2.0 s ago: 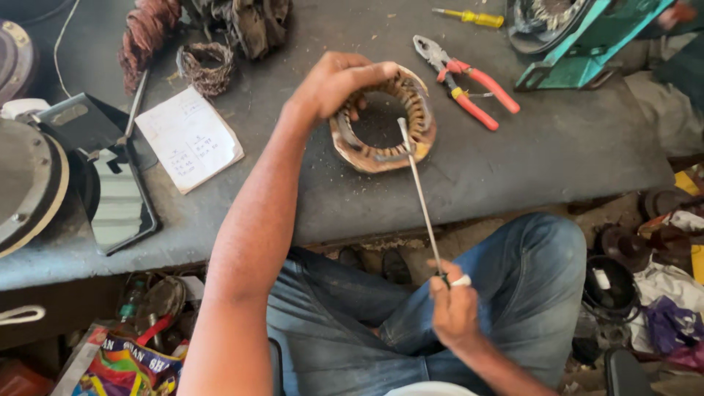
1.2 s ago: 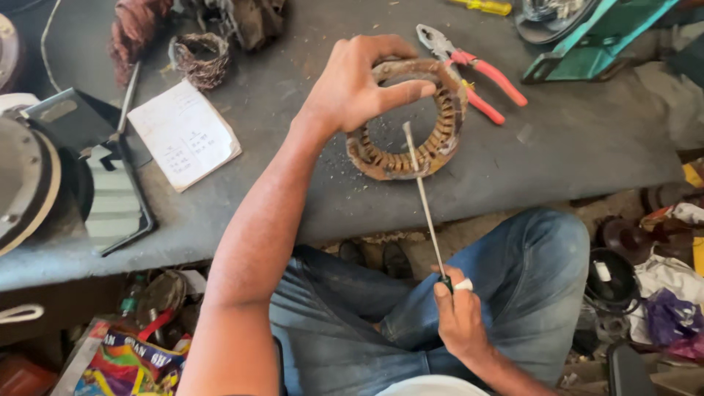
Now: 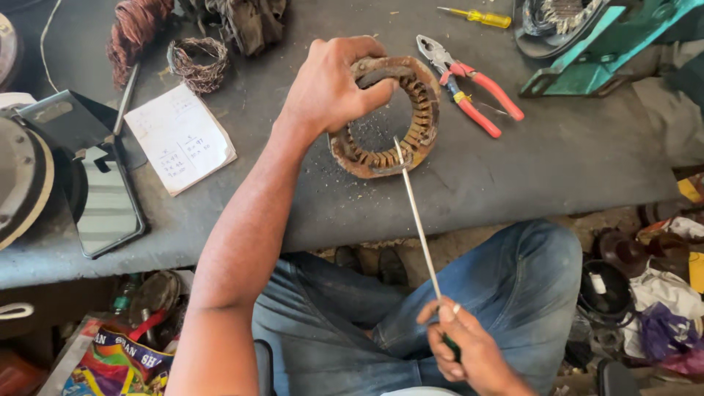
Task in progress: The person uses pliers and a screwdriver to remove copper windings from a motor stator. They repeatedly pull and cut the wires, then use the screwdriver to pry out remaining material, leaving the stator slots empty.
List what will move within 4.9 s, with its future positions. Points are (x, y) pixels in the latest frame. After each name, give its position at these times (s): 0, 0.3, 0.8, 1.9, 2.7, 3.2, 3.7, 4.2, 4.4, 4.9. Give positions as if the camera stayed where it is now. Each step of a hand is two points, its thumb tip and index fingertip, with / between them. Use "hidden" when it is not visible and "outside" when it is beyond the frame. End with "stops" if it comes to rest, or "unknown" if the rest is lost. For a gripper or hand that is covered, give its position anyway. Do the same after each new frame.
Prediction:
ring-shaped metal motor stator: (385, 118) (375, 119) (401, 145) (390, 168) (391, 137) (370, 124) (370, 120) (370, 124) (373, 121) (426, 163)
long green-handled screwdriver: (426, 247) (421, 245) (434, 273) (439, 289) (446, 297) (444, 270) (430, 269) (411, 254) (399, 257) (418, 303)
left hand: (392, 85)/(383, 58) (404, 83)/(386, 60) (401, 147)/(397, 96) (401, 129)/(361, 79) (440, 52)/(369, 52) (378, 52)/(328, 75) (381, 57)/(333, 73) (389, 73)/(367, 68) (402, 71)/(366, 81) (462, 112)/(406, 91)
right hand: (446, 309)/(426, 325) (437, 297)/(416, 307) (455, 317)/(440, 340) (454, 321)/(439, 329) (468, 358)/(448, 354) (467, 322)/(446, 326) (456, 320)/(439, 328) (418, 287)/(409, 289) (399, 293)/(390, 298) (416, 325)/(401, 342)

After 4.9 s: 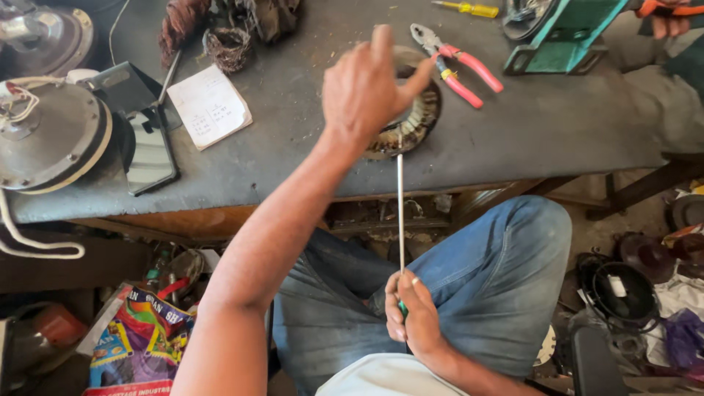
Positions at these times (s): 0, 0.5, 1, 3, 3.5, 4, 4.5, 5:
ring-shaped metal motor stator: (405, 108) (395, 97) (448, 90) (349, 79) (344, 71) (338, 60) (338, 49) (346, 57)
long green-handled screwdriver: (401, 240) (404, 225) (419, 256) (431, 79) stops
small yellow screwdriver: (469, 9) (469, 9) hidden hidden hidden (477, 28) (387, 114) (372, 107)
left hand: (432, 60)/(385, 44) (418, 47)/(365, 22) (470, 99)/(429, 64) (361, 51)/(359, 51) unknown
right hand: (404, 273)/(391, 290) (412, 256)/(407, 267) (428, 286)/(414, 308) unknown

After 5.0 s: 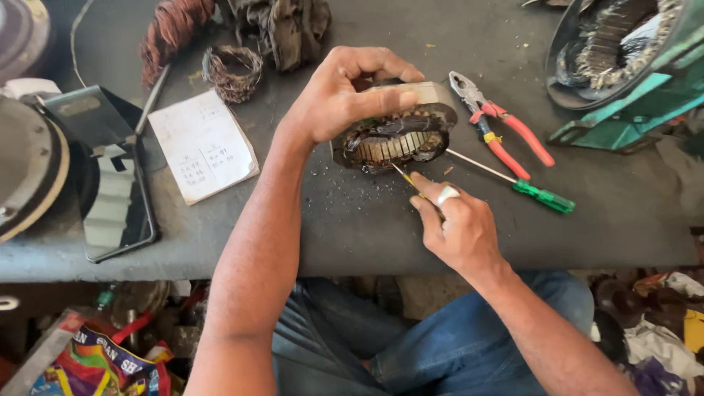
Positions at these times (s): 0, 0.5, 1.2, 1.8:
ring-shaped metal motor stator: (394, 126) (394, 125) (397, 130) (369, 103)
small yellow screwdriver: (414, 184) (428, 190) (422, 186) (406, 155)
left hand: (412, 100)/(418, 83) (406, 105)/(417, 82) (403, 110)/(412, 87) (352, 34)/(363, 51)
right hand: (420, 198)/(416, 176) (427, 194)/(427, 174) (424, 193)/(419, 176) (401, 165)/(407, 150)

